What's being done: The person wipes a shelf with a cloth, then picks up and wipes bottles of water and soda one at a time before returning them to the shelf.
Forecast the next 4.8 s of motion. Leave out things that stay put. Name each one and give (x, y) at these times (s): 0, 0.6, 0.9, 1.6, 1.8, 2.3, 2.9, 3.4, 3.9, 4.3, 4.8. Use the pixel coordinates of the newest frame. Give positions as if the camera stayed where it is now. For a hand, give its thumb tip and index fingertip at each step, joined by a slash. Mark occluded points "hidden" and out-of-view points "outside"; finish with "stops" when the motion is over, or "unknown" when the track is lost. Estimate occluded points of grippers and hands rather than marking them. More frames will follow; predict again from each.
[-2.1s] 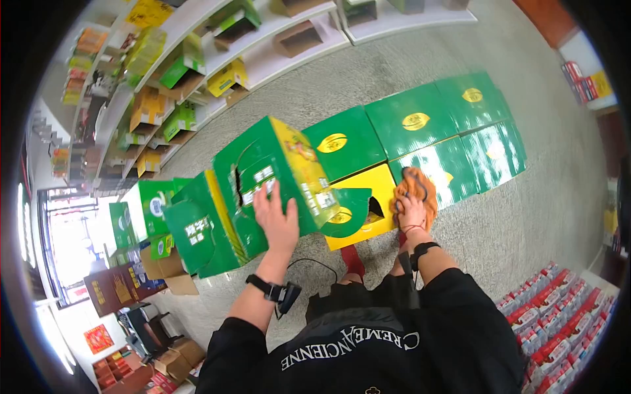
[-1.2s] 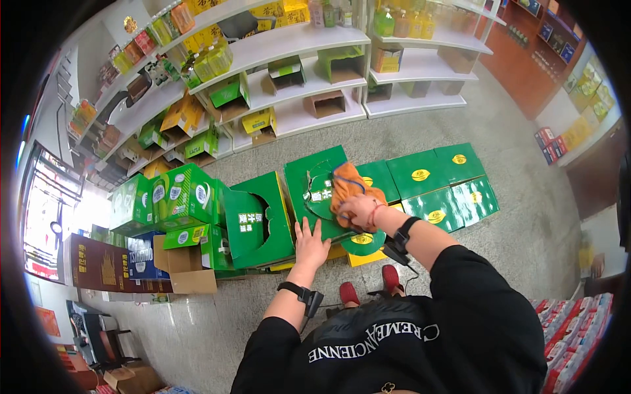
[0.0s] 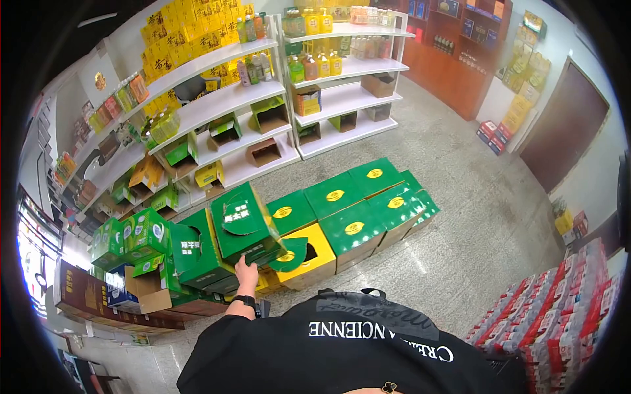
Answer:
orange cloth with dark trim: hidden hidden hidden hidden hidden (519, 187) hidden hidden (462, 115) (442, 106) (424, 93)
left hand: (254, 264)/(242, 255) (328, 254)/(318, 245) (372, 230)/(363, 222) (442, 177)/(437, 169) (439, 177)/(432, 172) (460, 157)/(453, 151) (450, 141)/(443, 139) (447, 128)/(440, 125) (432, 131)/(425, 132) (401, 113)/(393, 114) (371, 65)/(363, 65)
right hand: (425, 338)/(424, 333) (460, 320)/(459, 316) (471, 299)/(470, 297) (510, 252)/(509, 253) (517, 238)/(516, 239) (519, 185)/(516, 182) (512, 168)/(510, 169) (503, 147)/(502, 148) (464, 114)/(460, 113) (444, 106)/(441, 106) (424, 92)/(423, 94)

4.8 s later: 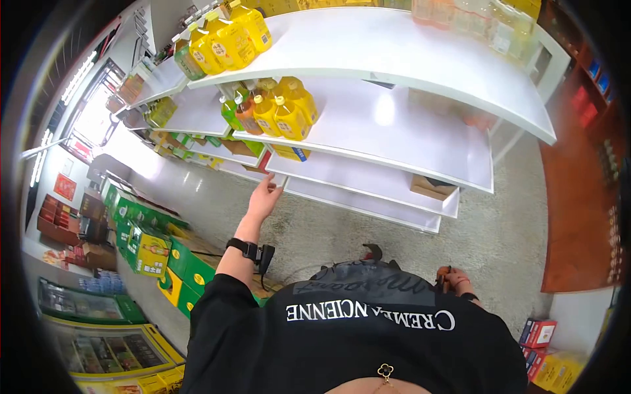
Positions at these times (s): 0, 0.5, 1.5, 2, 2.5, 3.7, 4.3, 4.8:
orange cloth with dark trim: (445, 277) (405, 196) (336, 106) (349, 133) (340, 110) (346, 119) (351, 155) (432, 278)
large yellow drink bottle: (290, 119) (290, 119) (325, 121) (340, 120) (334, 121) (333, 116) (336, 121) (338, 121)
left hand: (280, 189)/(271, 176) (281, 124)/(271, 112) (320, 101)/(319, 94) (337, 101)/(339, 96) (339, 100)/(335, 95) stops
right hand: (444, 278)/(444, 273) (408, 196)/(402, 186) (343, 97)/(347, 91) (359, 123)/(363, 119) (344, 107)/(352, 101) (348, 113)/(358, 108) (352, 156)/(359, 150) (444, 277)/(446, 275)

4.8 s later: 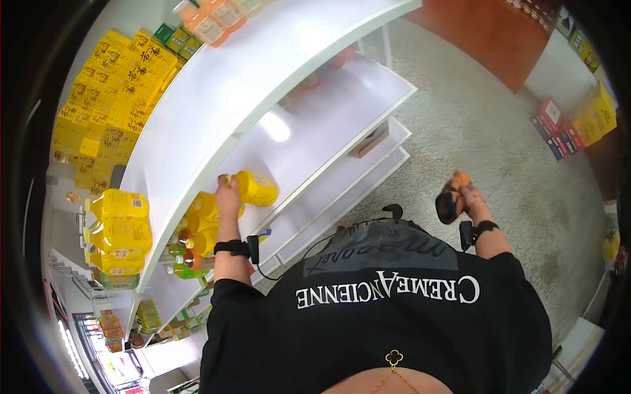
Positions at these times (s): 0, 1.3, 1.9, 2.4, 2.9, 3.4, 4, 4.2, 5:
orange cloth with dark trim: (453, 197) (507, 120) (488, 46) (429, 17) (406, 6) (343, 3) (291, 21) (275, 29) (211, 83)
large yellow drink bottle: (255, 188) (252, 202) stops
left hand: (235, 177)/(226, 176) (243, 203)/(230, 212) (394, 170)/(385, 183) (442, 180)/(444, 189) (413, 78)/(410, 89) (391, 47)/(395, 56) (352, 57)/(356, 64) (332, 61)/(337, 66) (270, 98)/(275, 101)
right hand: (460, 187)/(458, 182) (513, 115)/(513, 119) (487, 40)/(486, 43) (429, 11)/(428, 13) (407, 5)/(409, 7) (341, 0)/(342, 2) (290, 18)/(292, 20) (276, 26)/(277, 27) (210, 80)/(211, 82)

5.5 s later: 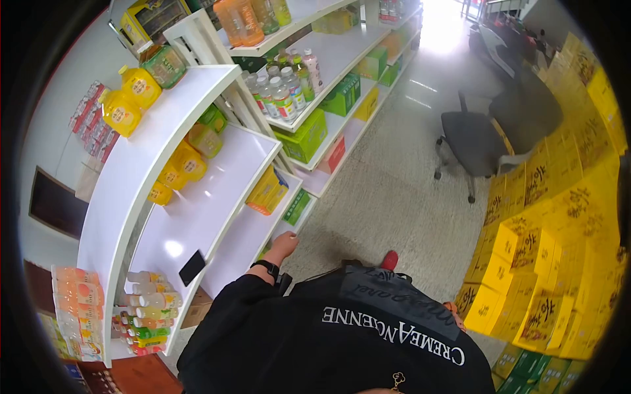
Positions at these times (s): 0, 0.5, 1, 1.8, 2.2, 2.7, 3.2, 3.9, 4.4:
orange cloth with dark trim: (451, 309) (489, 209) (482, 133) (471, 91) (468, 95) (466, 93) (461, 79) (460, 65) (455, 59)
black mesh office chair: (475, 141) (475, 141) (475, 141) (476, 131) (475, 129) (479, 120) (475, 99) (471, 76) (465, 67)
left hand: (296, 239)/(293, 235) (330, 208)/(324, 210) (336, 176)/(331, 179) (389, 88)/(382, 91) (386, 81)/(380, 84) (380, 72)/(375, 75) (399, 60)/(394, 64) (399, 53)/(395, 56) (415, 45)/(412, 48)
right hand: (444, 312)/(445, 311) (494, 186)/(490, 198) (480, 116)/(482, 123) (474, 81)/(471, 87) (472, 86)/(468, 91) (472, 85)/(468, 90) (466, 71)/(463, 76) (462, 57)/(460, 62) (454, 53)/(453, 57)

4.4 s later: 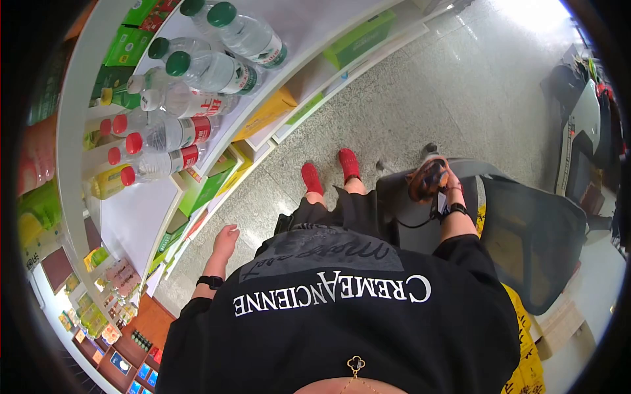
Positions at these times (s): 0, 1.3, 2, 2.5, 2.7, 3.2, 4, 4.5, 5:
orange cloth with dark trim: (428, 178) (542, 10) outside (397, 119) (429, 125) (463, 173) (429, 218) (399, 219) (421, 209)
black mesh office chair: (424, 212) (430, 196) stops
left hand: (238, 231)/(235, 225) (294, 296)/(293, 292) (311, 308)/(309, 304) (284, 312)/(283, 307) (265, 304)/(265, 300) (228, 297)/(228, 291) unknown
right hand: (445, 163)/(433, 164) (544, 27)/(535, 17) (445, 18)/(432, 12) (406, 142)/(400, 126) (437, 141)/(432, 138) (454, 160)/(458, 147) (426, 218)/(426, 216) (408, 202)/(414, 205) (431, 194)/(431, 191)

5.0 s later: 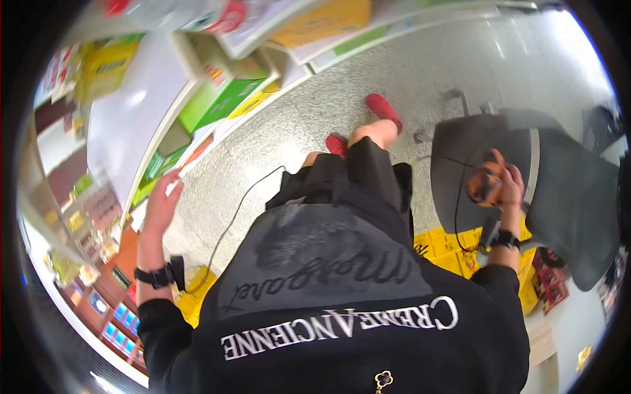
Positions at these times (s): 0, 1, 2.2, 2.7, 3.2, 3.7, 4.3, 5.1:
orange cloth with dark trim: (487, 181) hidden (403, 228) (475, 230) (524, 274) (427, 254) (405, 256) (410, 251)
left hand: (181, 184)/(178, 171) (264, 236)/(265, 201) (353, 182)/(357, 188) (371, 212)/(373, 192) (280, 208)/(289, 192) (309, 223)/(317, 203) (306, 250)/(314, 245) (316, 246)/(320, 238)

